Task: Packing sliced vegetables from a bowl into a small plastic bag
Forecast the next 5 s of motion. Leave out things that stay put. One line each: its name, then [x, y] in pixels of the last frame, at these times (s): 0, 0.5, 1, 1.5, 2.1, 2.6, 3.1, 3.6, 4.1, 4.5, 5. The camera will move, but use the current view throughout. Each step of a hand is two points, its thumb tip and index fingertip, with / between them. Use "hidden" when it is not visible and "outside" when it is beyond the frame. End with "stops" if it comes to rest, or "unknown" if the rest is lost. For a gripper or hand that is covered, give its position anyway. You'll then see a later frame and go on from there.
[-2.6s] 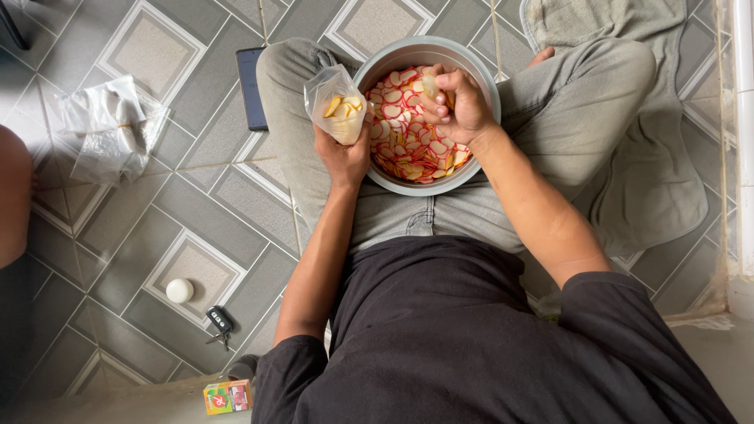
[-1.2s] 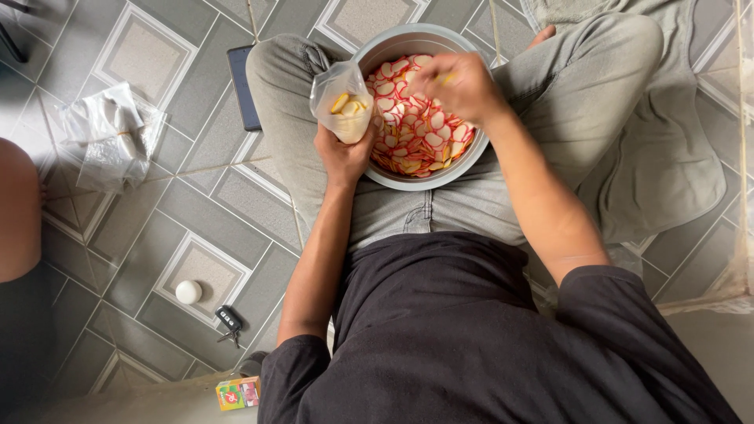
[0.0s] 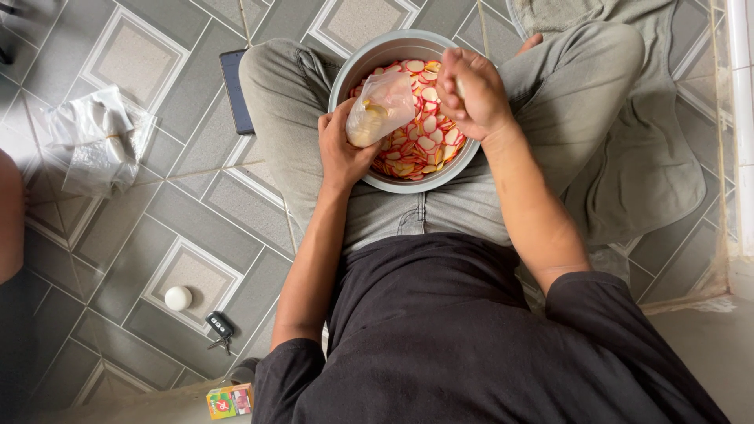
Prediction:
small clear plastic bag with yellow slices: [379, 110] [381, 109] [366, 114] [365, 124] [373, 107] [371, 107] [372, 113] [382, 113] stops
handful of yellow slices: [459, 87] [456, 97] [452, 106] [471, 107] [463, 84] [471, 85] [480, 85] [491, 85] [475, 83] [466, 81] [456, 79]
left hand: [382, 137]/[362, 101] [387, 133]/[362, 101] [383, 137]/[350, 104] [383, 144]/[349, 112] [374, 137]/[355, 101] [379, 133]/[352, 104] [379, 136]/[354, 108] stops
right hand: [449, 57]/[452, 76] [439, 154]/[442, 149] [427, 120]/[429, 114] [427, 115]/[432, 92] [427, 101]/[433, 98] [428, 168]/[433, 165] [428, 169]/[433, 158] [502, 92]/[499, 78] [435, 77]/[428, 67] [433, 65]/[436, 71] [464, 79]/[465, 80]

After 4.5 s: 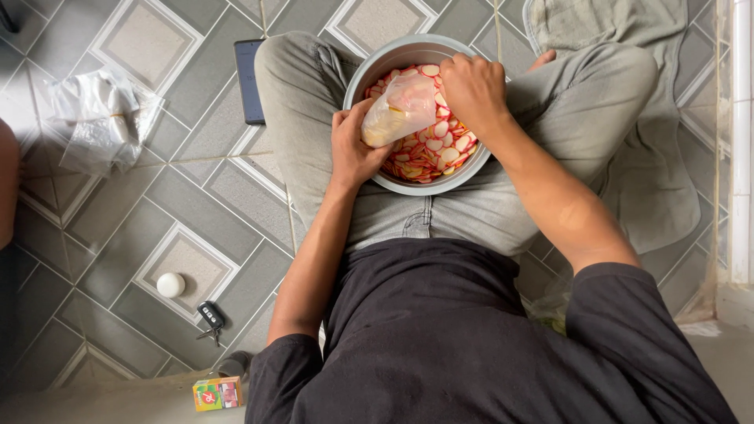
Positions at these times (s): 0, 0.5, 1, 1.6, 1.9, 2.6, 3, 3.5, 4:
small clear plastic bag with yellow slices: [397, 111] [402, 111] [404, 114] [410, 121] [415, 120] [405, 116] [387, 110] [347, 95] [343, 126]
handful of yellow slices: [492, 87] [480, 85] [614, 78] [462, 113] [467, 122] [463, 106] [481, 99] hidden hidden
left hand: [394, 140]/[379, 103] [395, 142]/[381, 105] [399, 144]/[382, 110] [401, 146]/[387, 112] [403, 148]/[389, 111] [393, 147]/[384, 110] [393, 141]/[371, 106] [378, 122]/[357, 103] [391, 149]/[370, 130]
right hand: [454, 71]/[456, 77] [487, 86]/[488, 87] [640, 76]/[639, 68] [437, 105]/[436, 117] [458, 106]/[456, 88] [466, 90]/[451, 75] [490, 78]/[480, 76] [445, 101]/[458, 112] [392, 153]/[401, 141]

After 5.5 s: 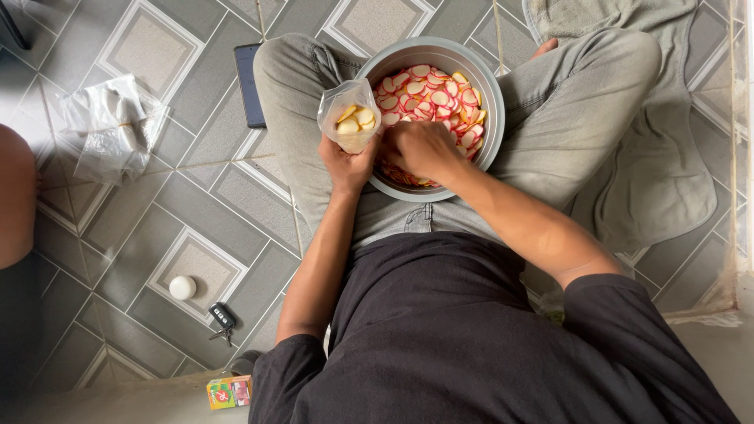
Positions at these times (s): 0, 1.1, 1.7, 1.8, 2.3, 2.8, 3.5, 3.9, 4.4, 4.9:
small clear plastic bag with yellow slices: [350, 117] [409, 125] [342, 108] [341, 108] [351, 109] [360, 112] [382, 117] [395, 121] stops
handful of yellow slices: hidden [479, 112] [441, 107] [437, 107] [436, 103] [434, 99] [450, 103] [468, 86] [435, 103] [446, 99]
left hand: [383, 128]/[349, 110] [405, 153]/[389, 119] [383, 130]/[353, 107] [387, 133]/[351, 106] [395, 133]/[353, 107] [393, 132]/[356, 106] [392, 141]/[363, 109] [391, 146]/[375, 110] stops
right hand: [392, 153]/[399, 147] [464, 105]/[463, 98] [436, 80]/[419, 93] [412, 99]/[406, 108] [407, 150]/[411, 147] [440, 99]/[438, 101] [447, 90]/[440, 99] [469, 71]/[456, 79] [428, 96]/[419, 92] [428, 96]/[417, 94]

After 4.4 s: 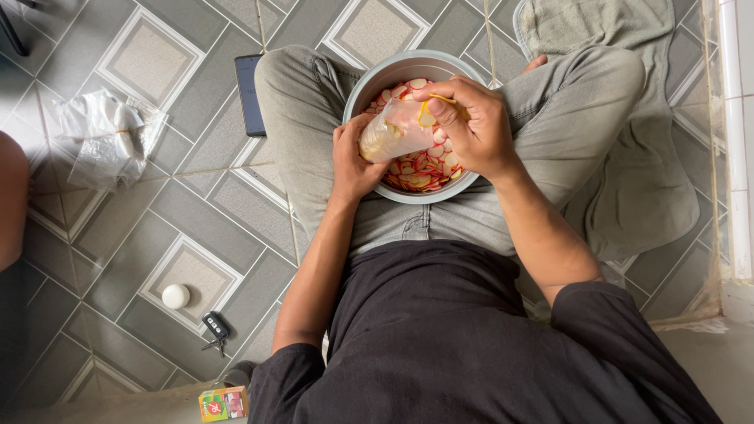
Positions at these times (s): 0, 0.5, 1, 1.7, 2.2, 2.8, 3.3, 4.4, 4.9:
handful of yellow slices: [434, 110] [444, 106] [443, 117] [422, 126] [432, 122] [444, 116] [473, 95] [459, 106] [458, 106]
right hand: [428, 103]/[419, 100] [427, 103]/[417, 102] [419, 116]/[405, 104] [419, 113]/[399, 97] [420, 109]/[400, 84] [410, 123]/[403, 84] [484, 61]/[474, 64] [486, 44]/[477, 92] [489, 43]/[479, 93]

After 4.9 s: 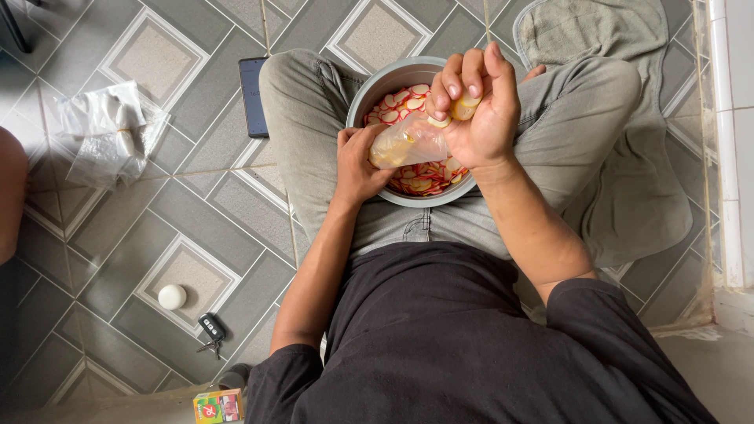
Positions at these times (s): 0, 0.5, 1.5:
right hand: [495, 47]/[483, 96] [495, 50]/[477, 96] [429, 120]/[416, 106]

